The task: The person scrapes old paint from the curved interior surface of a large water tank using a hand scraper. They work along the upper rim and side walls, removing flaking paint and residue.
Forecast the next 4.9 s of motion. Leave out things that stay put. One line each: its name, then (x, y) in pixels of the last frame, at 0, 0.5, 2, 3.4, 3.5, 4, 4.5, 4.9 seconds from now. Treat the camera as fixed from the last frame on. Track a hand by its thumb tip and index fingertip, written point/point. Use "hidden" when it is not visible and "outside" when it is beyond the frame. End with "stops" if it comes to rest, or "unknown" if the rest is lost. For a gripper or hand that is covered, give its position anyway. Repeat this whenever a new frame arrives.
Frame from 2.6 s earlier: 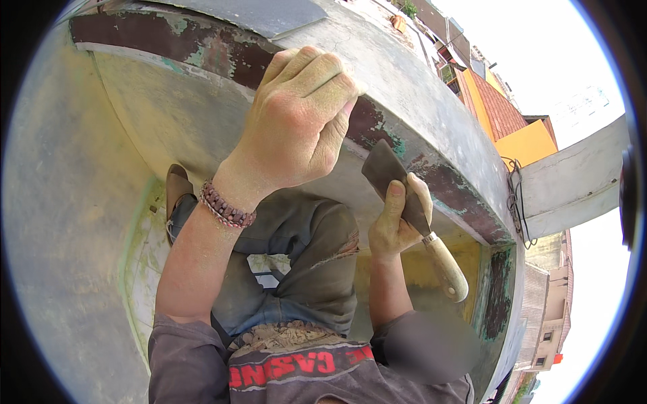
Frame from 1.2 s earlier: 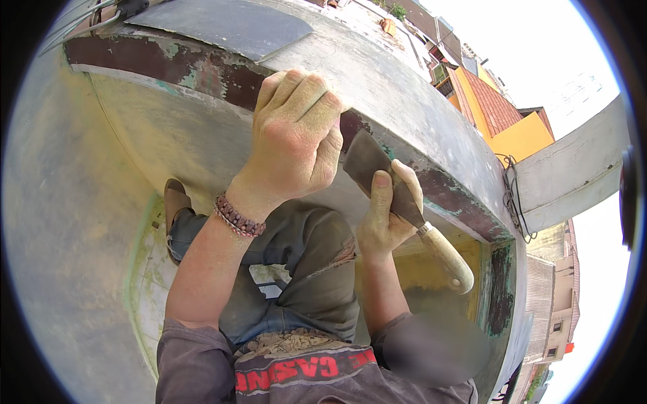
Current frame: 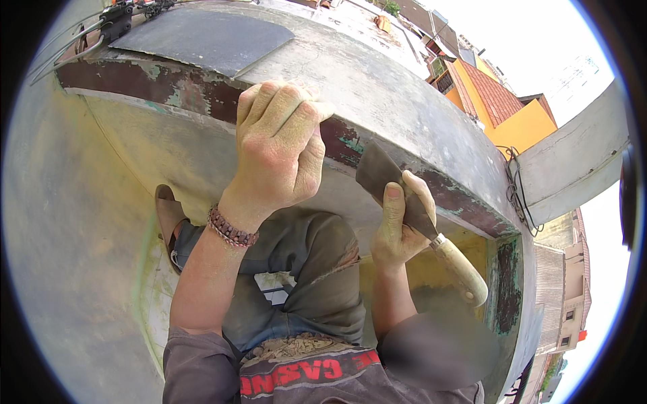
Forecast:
metal paint scraper with wooden handle: (420, 219) (432, 216) (380, 181) (333, 257) (343, 258) (372, 242) (377, 236) (379, 239)
left hand: (313, 121)/(329, 112) (312, 119)/(327, 107) (281, 166)/(260, 118) (316, 206)/(329, 210) (324, 209)/(334, 213) (370, 204)/(380, 202) (376, 201)/(386, 209) (379, 202)/(386, 212)
right hand: (395, 191)/(410, 177) (405, 189)/(421, 173) (346, 155)/(357, 136) (349, 305)/(346, 269) (344, 308)/(339, 272) (377, 261)/(354, 265) (382, 254)/(369, 229) (379, 258)/(359, 244)

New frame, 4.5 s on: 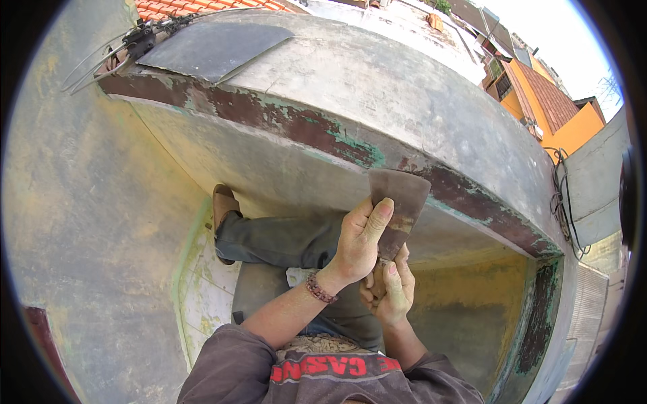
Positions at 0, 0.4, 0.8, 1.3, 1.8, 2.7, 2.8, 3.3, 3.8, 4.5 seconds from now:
metal paint scraper with wooden handle: (390, 240) (391, 244) (388, 234) (395, 240) (388, 224) (383, 239) (383, 234) (384, 238) (377, 233) (382, 239)
left hand: (384, 201)/(400, 211) (387, 202)/(400, 214) (383, 196)/(400, 205) (382, 198)/(400, 211) (375, 187)/(393, 203) (370, 197)/(386, 207) (370, 191)/(387, 203) (374, 197)/(390, 208) (367, 190)/(382, 201) (370, 193)/(388, 205)
right hand: (394, 261)/(388, 233) (390, 265)/(374, 247) (388, 262)/(377, 238) (397, 264)/(382, 254) (392, 253)/(381, 266) (383, 260)/(375, 241) (385, 259)/(376, 238) (382, 260)/(374, 240) (377, 256)/(364, 241) (380, 259)/(373, 237)

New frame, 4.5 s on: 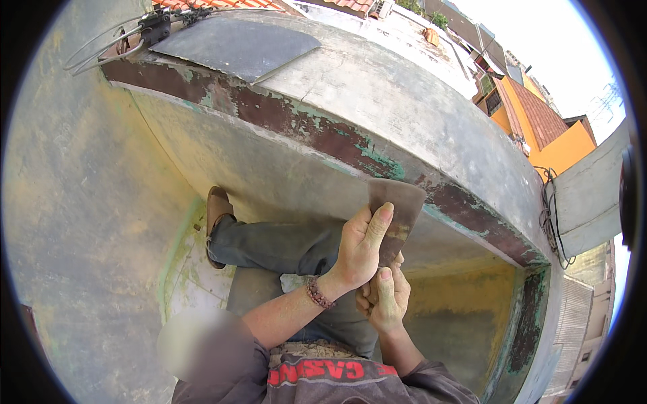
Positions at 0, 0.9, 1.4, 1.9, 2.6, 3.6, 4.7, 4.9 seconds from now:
metal paint scraper with wooden handle: (389, 247) (380, 230) (392, 245) (385, 237) (389, 241) (386, 230) (393, 236) (385, 247)
left hand: (384, 204)/(397, 216) (373, 190)/(389, 204) (378, 206)/(399, 216) (366, 193)/(390, 205) (375, 195)/(395, 209) (362, 189)/(387, 205) (385, 195)/(400, 207) (379, 211)/(388, 225)
right hand: (387, 267)/(377, 245) (381, 257)/(372, 240) (397, 277)/(386, 250) (392, 267)/(389, 235) (396, 270)/(385, 247) (387, 256)/(379, 240) (393, 266)/(379, 244) (383, 271)/(369, 252)

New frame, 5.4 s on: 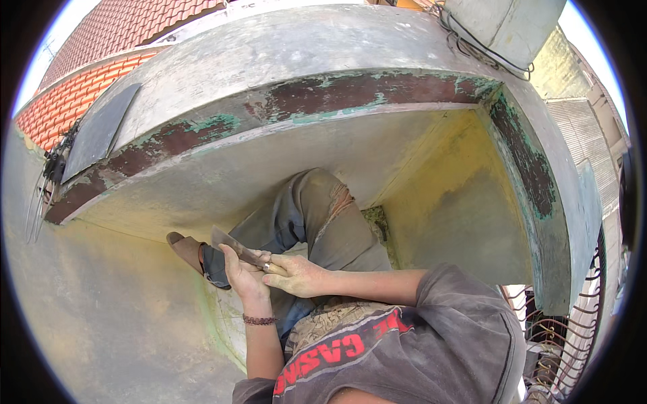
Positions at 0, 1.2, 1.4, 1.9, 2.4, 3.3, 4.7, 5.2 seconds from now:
metal paint scraper with wooden handle: (254, 260) (294, 210) (299, 194) (297, 185) (307, 187) (305, 186) (293, 184) (294, 182)
left hand: (219, 247)/(240, 247) (266, 199)/(294, 201) (276, 185)/(302, 186) (273, 175)/(296, 171) (278, 173)/(305, 174) (273, 173)/(303, 174) (268, 172)/(293, 174) (265, 170)/(293, 173)
right hand: (265, 280)/(262, 266) (317, 231)/(289, 216) (326, 212)/(298, 200) (321, 202)/(297, 201) (329, 202)/(307, 202) (326, 197)/(307, 203) (315, 196)/(299, 188) (316, 195)/(301, 183)

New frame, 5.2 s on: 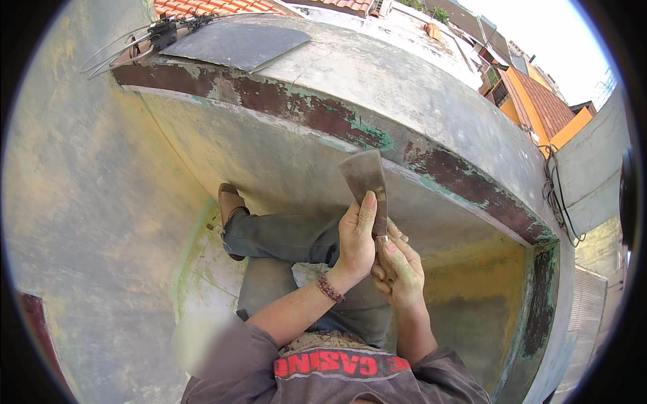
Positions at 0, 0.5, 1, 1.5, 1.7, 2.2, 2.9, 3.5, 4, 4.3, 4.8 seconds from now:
metal paint scraper with wooden handle: (379, 220) (371, 219) (368, 210) (348, 248) (368, 235) (377, 227) (384, 229) (393, 227) (393, 230) (395, 230) (398, 227)
left hand: (368, 196)/(383, 212) (361, 193)/(378, 208) (356, 186)/(372, 203) (340, 223)/(354, 236) (359, 200)/(377, 215) (378, 194)/(393, 213) (386, 194)/(396, 211) (396, 195)/(406, 219) (397, 198)/(404, 220) stops
right hand: (392, 242)/(377, 223) (385, 240)/(367, 230) (382, 233)/(364, 218) (355, 269)/(343, 258) (380, 260)/(357, 241) (385, 249)/(370, 229) (387, 253)/(371, 240) (395, 253)/(390, 226) (391, 256)/(387, 237) (395, 253)/(394, 223) (395, 252)/(387, 248)

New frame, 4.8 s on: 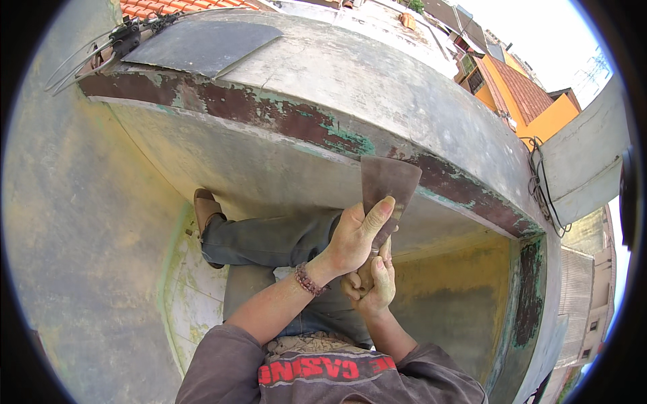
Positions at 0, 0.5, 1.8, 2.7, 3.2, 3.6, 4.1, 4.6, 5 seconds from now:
left hand: (384, 201)/(392, 223) (393, 199)/(398, 225) (389, 205)/(398, 220) (390, 202)/(397, 226) (391, 204)/(396, 229) (389, 205)/(395, 229) (377, 211)/(382, 230) (373, 209)/(387, 210) (375, 196)/(385, 210)
right hand: (380, 257)/(371, 252) (384, 258)/(379, 223) (381, 255)/(375, 224) (385, 256)/(378, 225) (381, 258)/(363, 247) (378, 257)/(361, 243) (372, 262)/(361, 228) (356, 264)/(364, 243) (366, 248)/(368, 226)

